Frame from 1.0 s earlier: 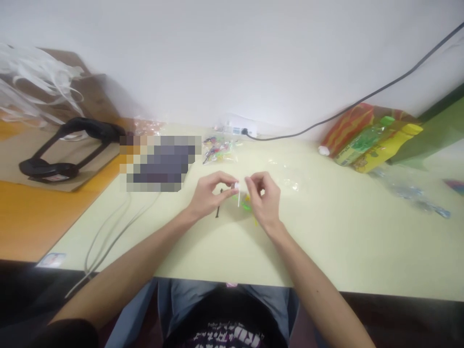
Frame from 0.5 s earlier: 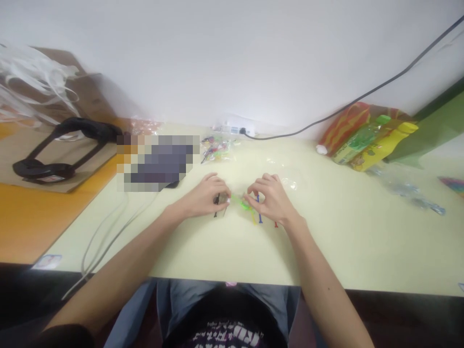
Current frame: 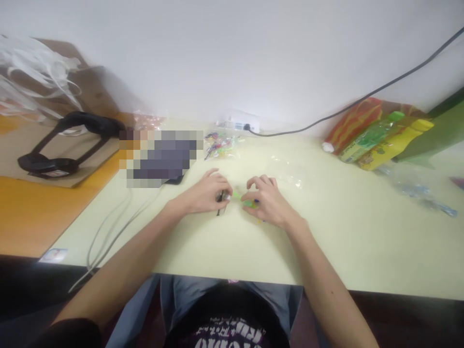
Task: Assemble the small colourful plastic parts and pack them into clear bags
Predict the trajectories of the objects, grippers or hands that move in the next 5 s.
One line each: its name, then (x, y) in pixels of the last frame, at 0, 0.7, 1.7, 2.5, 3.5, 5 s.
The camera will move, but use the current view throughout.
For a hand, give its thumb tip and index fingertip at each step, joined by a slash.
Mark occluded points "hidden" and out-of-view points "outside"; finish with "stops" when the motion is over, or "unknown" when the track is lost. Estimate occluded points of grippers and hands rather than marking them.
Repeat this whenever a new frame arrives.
white plastic stick with round connector: (228, 200) (224, 203) hidden hidden (220, 207) (220, 207)
green plastic stick: (246, 204) (246, 197) (251, 201) (255, 201) (248, 189) (244, 184)
green round plastic connector: (238, 196) (238, 196) (238, 196) (238, 196) (238, 196) (239, 186)
left hand: (228, 201)/(232, 199) (234, 198)/(239, 195) (244, 203)/(249, 202) (243, 200)/(250, 200) (238, 190)/(241, 189) (239, 186)/(239, 182)
right hand: (245, 207)/(244, 205) (254, 201)/(250, 201) (258, 202)/(260, 203) (256, 202)/(254, 204) (251, 202)/(254, 204) (251, 189)/(244, 190)

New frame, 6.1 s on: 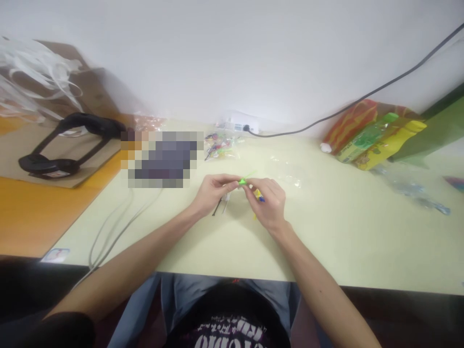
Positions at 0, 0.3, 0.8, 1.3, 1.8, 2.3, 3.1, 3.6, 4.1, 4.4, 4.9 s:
green plastic stick: (244, 182) (245, 182) (247, 179) (249, 183) (241, 183) (244, 187) (242, 184) (238, 207) (233, 208) stops
green round plastic connector: (242, 183) (243, 182) (244, 181) (249, 183) (240, 183) (243, 185) (240, 182) (235, 200) stops
left hand: (240, 185)/(242, 179) (241, 185)/(242, 179) (239, 183)/(244, 179) (244, 197)/(249, 183) (241, 191)/(242, 179) (243, 192)/(242, 181) (241, 188)/(239, 180) (233, 203)/(241, 202) (229, 206)/(240, 204) (238, 208)/(245, 200) (244, 200)/(251, 189)
right hand: (247, 187)/(243, 184) (247, 187)/(244, 185) (249, 186)/(251, 182) (248, 189)/(250, 181) (257, 183)/(249, 177) (255, 188)/(241, 176) (252, 189)/(245, 190) (266, 181)/(258, 182) (269, 180)/(262, 180) (257, 190)/(257, 186) (253, 195)/(251, 198)

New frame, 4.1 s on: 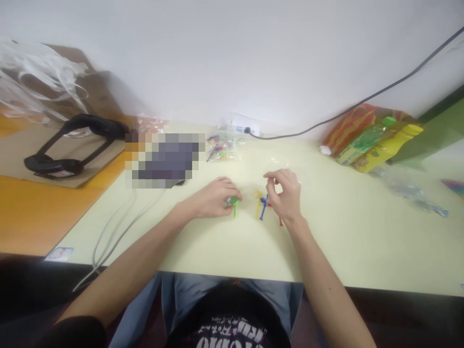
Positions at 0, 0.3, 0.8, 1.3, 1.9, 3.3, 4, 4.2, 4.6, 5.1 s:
yellow plastic stick: (257, 208) (257, 208) (257, 208) (257, 208) (257, 207) (259, 191) (255, 188) (255, 182) (254, 176) (248, 188)
yellow round plastic connector: (259, 195) (255, 195) (250, 194) (243, 192) (238, 188) (245, 187) (244, 184) (242, 180) (249, 184) (252, 184)
left hand: (231, 207)/(242, 205) (240, 208)/(247, 200) (246, 201)/(253, 189) (245, 197)/(246, 191) (243, 195)/(243, 187) (248, 196)/(248, 188) (245, 189)/(247, 181) (244, 187)/(246, 179) (248, 191)/(252, 183) (248, 187)/(252, 183)
right hand: (271, 180)/(264, 181) (258, 191)/(258, 187) (255, 195)/(253, 199) (243, 195)/(246, 199) (256, 206)/(258, 207) (263, 176)/(264, 180) (259, 187)/(256, 191) (263, 182)/(259, 185) (264, 177)/(259, 178) (257, 182)/(256, 186)

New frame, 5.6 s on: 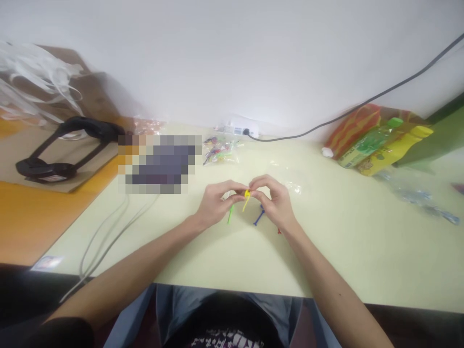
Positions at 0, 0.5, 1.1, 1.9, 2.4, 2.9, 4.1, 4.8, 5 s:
yellow plastic stick: (246, 201) (241, 212) (241, 210) (239, 217) stops
yellow round plastic connector: (247, 194) (244, 207) (244, 207) (232, 210) stops
blue round plastic connector: (263, 207) (263, 207) (264, 206) (256, 202) (246, 207) (244, 202) stops
left hand: (246, 197)/(249, 191) (240, 210)/(245, 207) (238, 203)/(242, 195) (230, 182)/(237, 181) (247, 214)/(255, 205) (244, 208)/(243, 203) (243, 208)/(243, 198) (244, 210)/(245, 200) (245, 213)/(246, 201)
right hand: (251, 190)/(251, 192) (274, 188)/(272, 190) (263, 206)/(269, 204) (253, 206)/(257, 205) (248, 210)/(260, 204) (263, 204)/(267, 209) (266, 212)/(273, 214) (259, 214)/(261, 214) (259, 214)/(259, 215)

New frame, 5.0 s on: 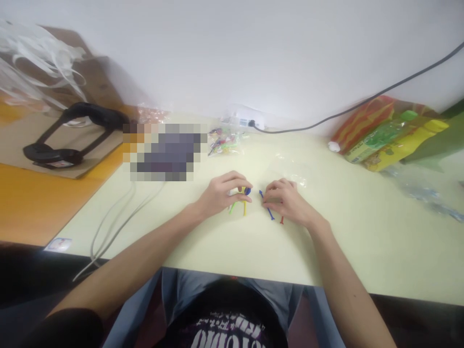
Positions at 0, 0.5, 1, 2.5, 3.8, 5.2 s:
blue plastic stick: (267, 205) (267, 205) (267, 203) (262, 192) (269, 197) (272, 199)
blue round plastic connector: (247, 191) (248, 192) (250, 189) (254, 191) (266, 191) (268, 193)
left hand: (251, 202)/(252, 191) (250, 198)/(252, 193) (249, 193)/(256, 188) (252, 200)/(256, 189) (266, 200)/(268, 190) (271, 201)/(271, 191)
right hand: (264, 204)/(264, 206) (265, 203)/(266, 207) (268, 200)/(267, 206) (260, 196)/(259, 193) (269, 193)/(270, 192) (271, 197)/(269, 195)

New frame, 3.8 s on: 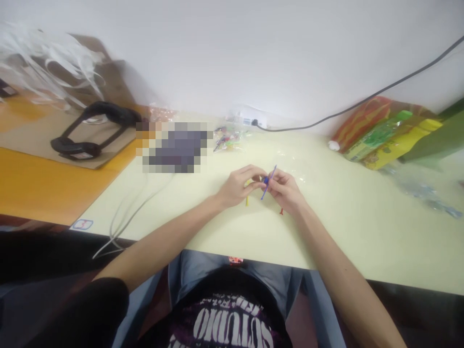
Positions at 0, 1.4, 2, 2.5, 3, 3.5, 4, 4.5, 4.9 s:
blue plastic stick: (268, 183) (270, 184) (267, 182) (265, 182) (264, 181) (258, 191) (253, 194) hidden hidden
blue round plastic connector: (265, 180) (267, 181) (264, 180) (263, 179) (262, 179) (257, 188) (253, 190) stops
red round plastic connector: hidden hidden hidden hidden hidden (283, 190) (282, 188) (277, 186) (270, 192)
left hand: (266, 188)/(268, 179) (270, 188)/(270, 180) (265, 188)/(267, 180) (264, 186)/(269, 179) (263, 185)/(268, 179) (258, 193)/(264, 191) (253, 195)/(257, 194) (267, 198)/(273, 191) (268, 195)/(270, 195)
right hand: (268, 181)/(269, 182) (270, 184)/(269, 185) (268, 181)/(269, 185) (266, 181)/(269, 185) (267, 179)/(268, 185) (277, 173)/(282, 179) (279, 195)/(283, 192) (276, 191)/(277, 187) (269, 195)/(270, 193)

